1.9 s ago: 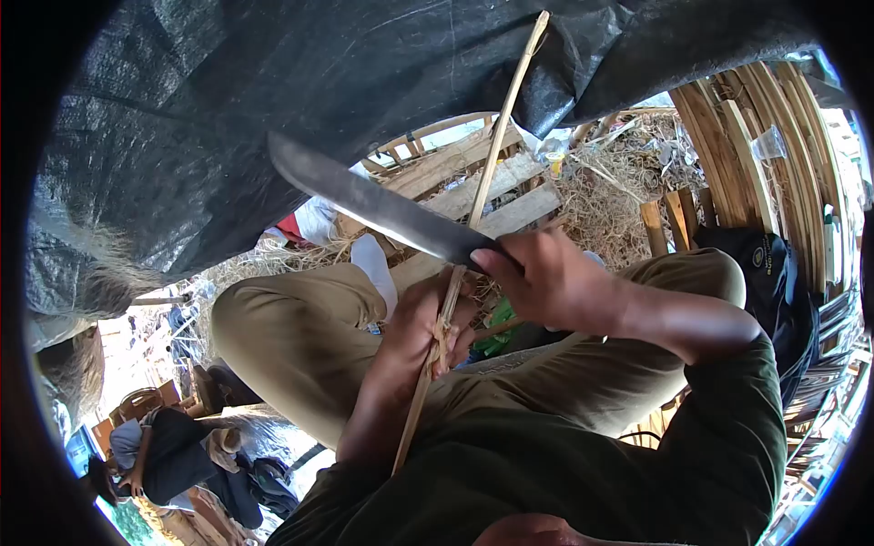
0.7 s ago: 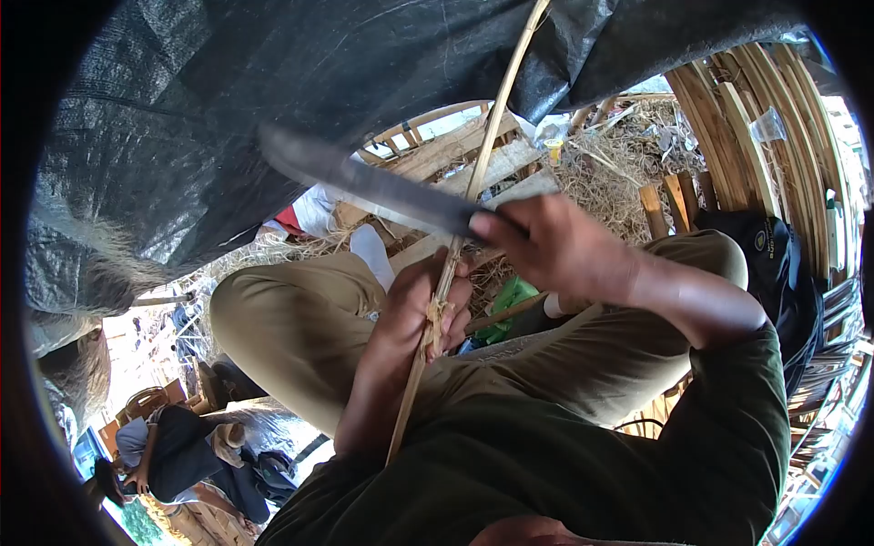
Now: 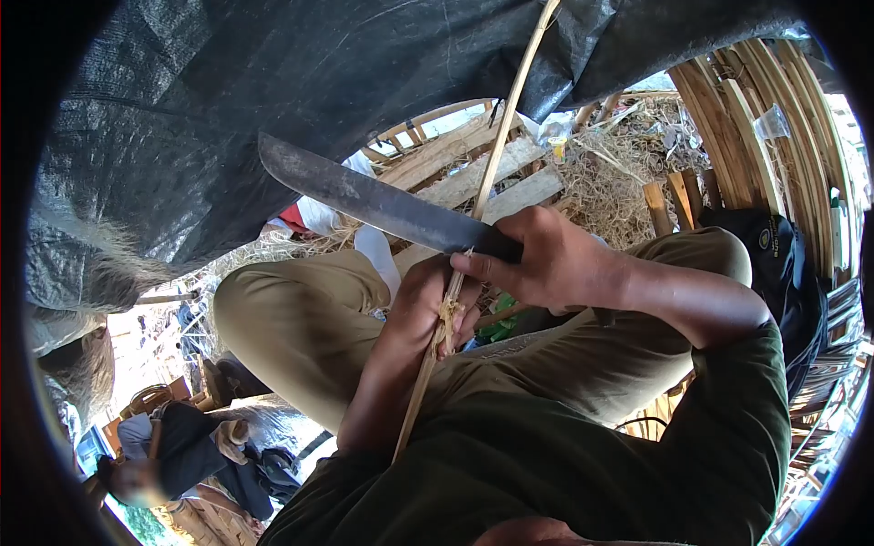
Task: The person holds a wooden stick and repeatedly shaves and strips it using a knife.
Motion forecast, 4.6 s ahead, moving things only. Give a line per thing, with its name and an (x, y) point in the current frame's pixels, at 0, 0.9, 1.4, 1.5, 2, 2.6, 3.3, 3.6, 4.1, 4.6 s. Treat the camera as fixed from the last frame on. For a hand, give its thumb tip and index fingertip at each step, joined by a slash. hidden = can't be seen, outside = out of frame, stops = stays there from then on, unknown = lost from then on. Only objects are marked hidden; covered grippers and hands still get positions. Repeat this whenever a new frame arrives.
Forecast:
large knife with black handle: (410, 217) (441, 243) (443, 206) (430, 221) (415, 264) (439, 269) (443, 255) (449, 266) (421, 307) (429, 278)
long thin wooden stick: (462, 266) (456, 270) (458, 269) (455, 275) (447, 299) (464, 310) (456, 302) (463, 298) (428, 360) (422, 342)
left hand: (455, 253)/(472, 285) (460, 238)/(481, 254) (457, 244)/(471, 268) (453, 243)/(473, 262) (451, 256)/(472, 265) (478, 268)/(483, 271) (467, 266)/(475, 279) (446, 306)/(465, 333) (417, 365)/(444, 375) (430, 310)/(450, 316)
right hand: (466, 269)/(502, 268) (480, 272)/(514, 327) (485, 300)/(512, 288) (475, 321)/(499, 299) (453, 292)/(472, 339) (485, 293)/(498, 350) (489, 278)/(504, 334) (475, 294)/(489, 327) (435, 332)/(470, 346) (441, 291)/(469, 314)

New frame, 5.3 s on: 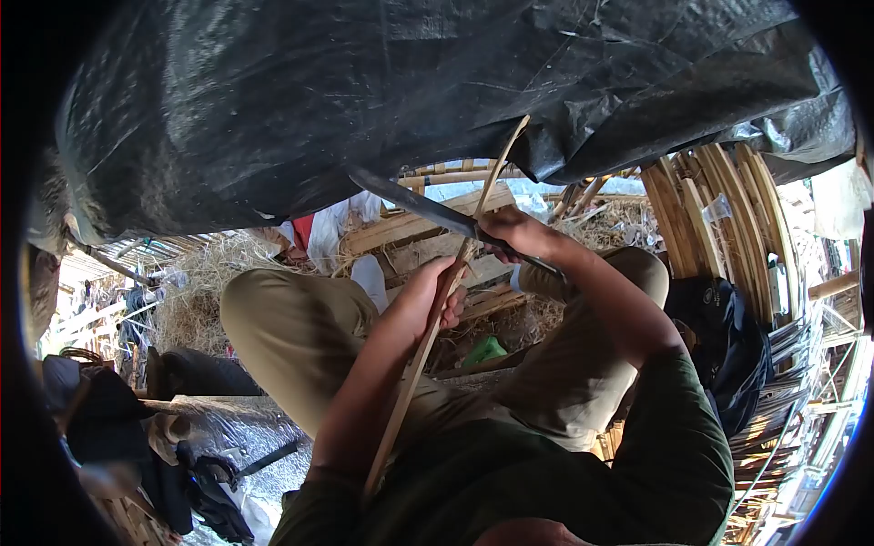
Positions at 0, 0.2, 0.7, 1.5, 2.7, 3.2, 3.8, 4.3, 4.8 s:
large knife with black handle: (451, 220) (455, 215) (445, 212) (462, 211) (456, 214) (465, 206) (472, 224) (478, 204) (460, 209)
long thin wooden stick: (447, 284) (453, 271) (459, 262) (462, 262) (459, 273) (456, 276) (461, 273) stops
left hand: (451, 257)/(466, 277) (452, 255)/(464, 275) (453, 244)/(464, 275) (457, 246)/(468, 275) (458, 250)/(467, 273) (457, 248)/(468, 274) (459, 248)/(472, 273) (464, 250)/(475, 270) (465, 235)/(473, 247)
right hand: (481, 220)/(492, 248) (477, 219)/(493, 257) (480, 227)/(483, 267) (483, 228)/(496, 271) (481, 253)/(492, 267) (483, 245)/(488, 269) (491, 240)/(494, 283) (501, 242)/(508, 243) (496, 240)/(510, 243)

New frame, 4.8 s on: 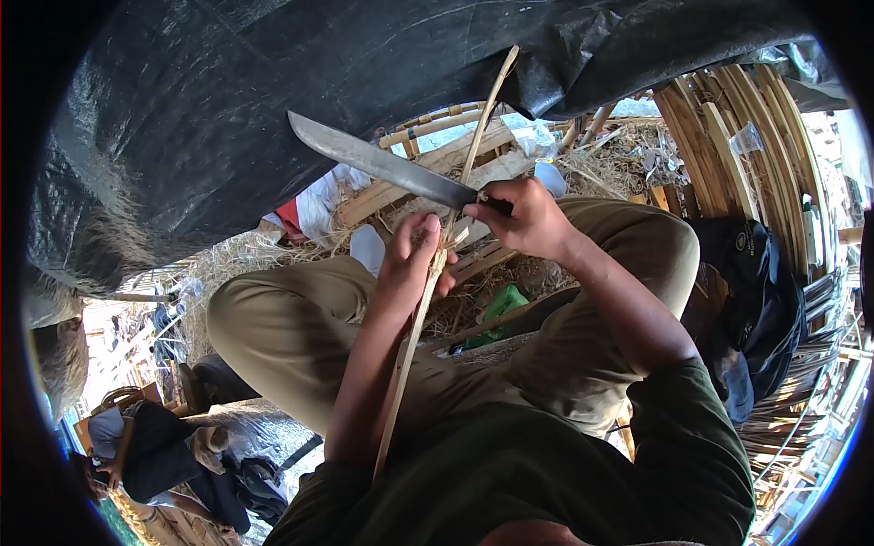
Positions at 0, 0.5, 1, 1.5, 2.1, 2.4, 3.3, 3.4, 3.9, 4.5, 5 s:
large knife with black handle: (423, 182) (413, 220) (390, 225) (393, 227) (376, 223) (385, 230) (429, 204) (437, 211) (416, 227) (482, 115) (443, 201)
long thin wooden stick: (438, 259) (435, 273) (436, 276) (432, 269) (420, 268) (424, 278) (442, 273) (440, 269) (432, 268) (423, 282) (422, 286)
left hand: (429, 217)/(448, 223) (400, 207)/(403, 205) (371, 215)/(371, 213) (376, 216)/(380, 216) (359, 218)/(363, 219) (363, 231)/(364, 226) (409, 218)/(430, 215) (421, 230)/(460, 256) (447, 240)/(448, 259) (439, 259)/(439, 275) (437, 255)/(438, 272)
right hand: (474, 212)/(493, 212) (489, 181)/(460, 204) (570, 121)/(486, 126) (473, 118)/(429, 150) (445, 159)/(454, 151) (457, 216)/(495, 258) (479, 229)/(501, 246) (482, 233)/(507, 247) (467, 235)/(499, 222) (534, 163)/(551, 153) (499, 204)/(522, 184)

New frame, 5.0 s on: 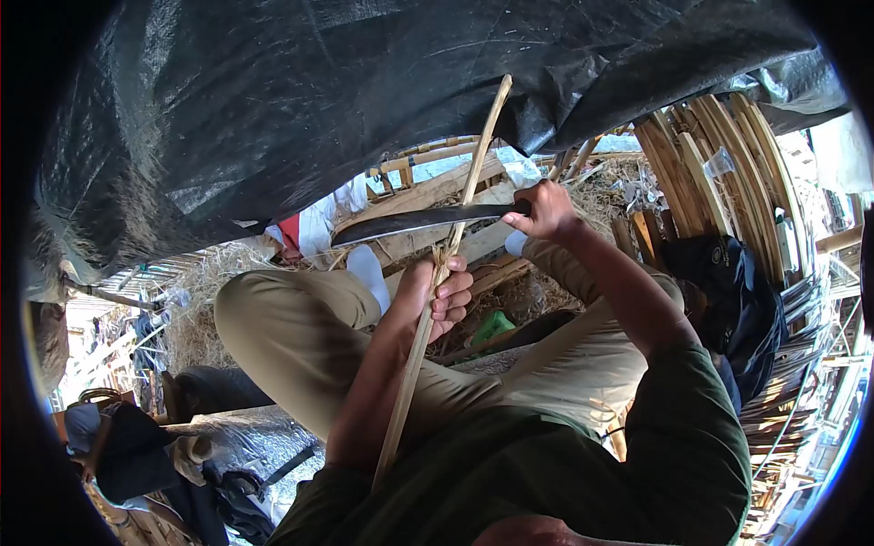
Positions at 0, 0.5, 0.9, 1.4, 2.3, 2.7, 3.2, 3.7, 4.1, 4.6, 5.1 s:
large knife with black handle: (451, 214) (441, 215) (438, 212) (426, 244) (432, 205) (434, 208) (439, 229) (426, 198) (421, 259) (446, 180) (433, 245)
long thin wooden stick: (438, 280) (453, 290) (446, 292) (437, 298) (436, 301) (439, 295) (446, 297) (432, 291) (439, 291) stops
left hand: (452, 253)/(455, 266) (463, 271)/(466, 286) (457, 274)/(461, 290) (449, 275)/(454, 290) (449, 274)/(448, 291) (451, 272)/(450, 289) (460, 274)/(459, 291) (444, 264)/(448, 286) (453, 271)/(454, 287) (451, 280)/(453, 293) (454, 282)/(455, 293)
right hand: (501, 217)/(520, 202) (497, 221)/(517, 194) (512, 217)/(525, 209) (506, 233)/(509, 216) (501, 220)/(519, 211) (487, 229)/(527, 225) (488, 238)/(527, 223) (482, 223)/(521, 218) (470, 260)/(501, 220) (492, 199)/(529, 195) (481, 248)/(516, 222)

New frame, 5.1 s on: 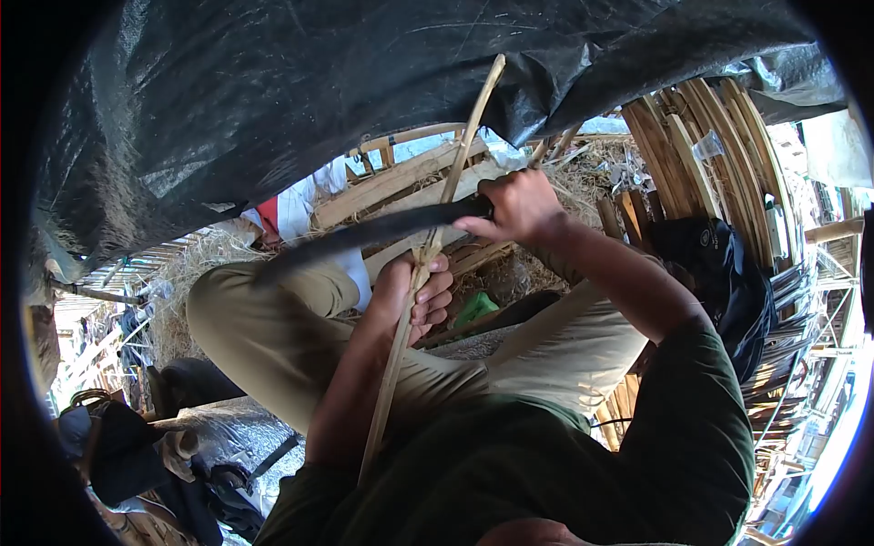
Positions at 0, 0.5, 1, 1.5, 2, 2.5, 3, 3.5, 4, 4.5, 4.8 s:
large knife with black handle: (410, 221) (456, 115) (469, 125) (461, 208) (470, 138) (413, 232) (450, 172) (421, 193) (443, 172) (450, 127) (415, 199)
long thin wooden stick: (421, 270) (425, 277) (433, 278) (435, 267) (425, 275) (433, 271) (434, 261) (430, 254) (435, 266) (440, 265) (426, 270)
left hand: (432, 260)/(432, 271) (437, 262)/(438, 275) (439, 272)/(440, 283) (431, 262)/(438, 286) (411, 259)/(428, 288) (426, 263)/(442, 287) (434, 265)/(434, 278) (428, 261)/(425, 275) (434, 278)/(432, 291) (437, 279)/(438, 297) (428, 267)/(432, 290)
right hand: (460, 223)/(497, 197) (501, 142)/(539, 156) (517, 155)/(550, 167) (517, 206)/(547, 197) (503, 203)/(524, 185) (476, 239)/(495, 224) (490, 191)/(519, 198) (473, 209)/(504, 200) (488, 182)/(512, 171) (500, 162)/(532, 150) (462, 225)/(485, 203)

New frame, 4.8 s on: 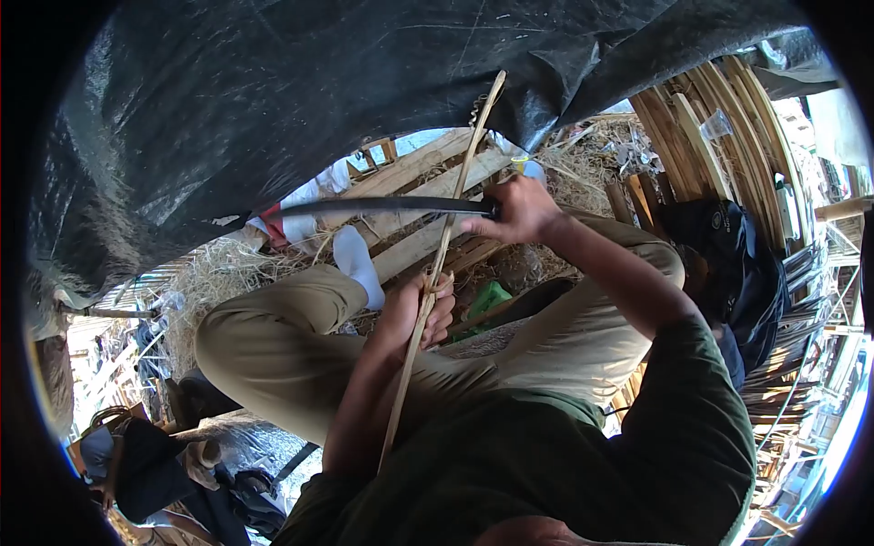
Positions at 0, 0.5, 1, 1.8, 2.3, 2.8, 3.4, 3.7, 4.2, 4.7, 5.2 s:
large knife with black handle: (417, 203) (414, 228) (432, 224) (514, 111) (526, 168) (517, 166) (526, 180) (530, 206) (497, 236) (475, 236) (483, 197)
long thin wooden stick: (433, 277) (425, 285) (418, 322) (392, 371) (485, 246) (510, 242) (503, 258) (511, 267) (484, 284) (479, 274) (458, 274)
left hand: (435, 274)/(440, 297) (429, 194)/(453, 233) (450, 213)/(470, 250) (445, 216)/(451, 260) (482, 226)/(494, 259) (500, 241)/(504, 281) (506, 234)/(507, 269) (527, 224)/(527, 262) (499, 248)/(502, 272) (495, 241)/(495, 269) (473, 242)/(475, 269)
right hand: (466, 228)/(489, 202) (473, 260)/(490, 240) (537, 315)/(576, 309) (675, 175)/(704, 182) (591, 199)/(603, 197) (543, 215)/(540, 207) (562, 227)/(583, 235) (578, 238)/(605, 238) (533, 253)/(562, 254) (524, 243)/(548, 231) (520, 223)/(547, 220)

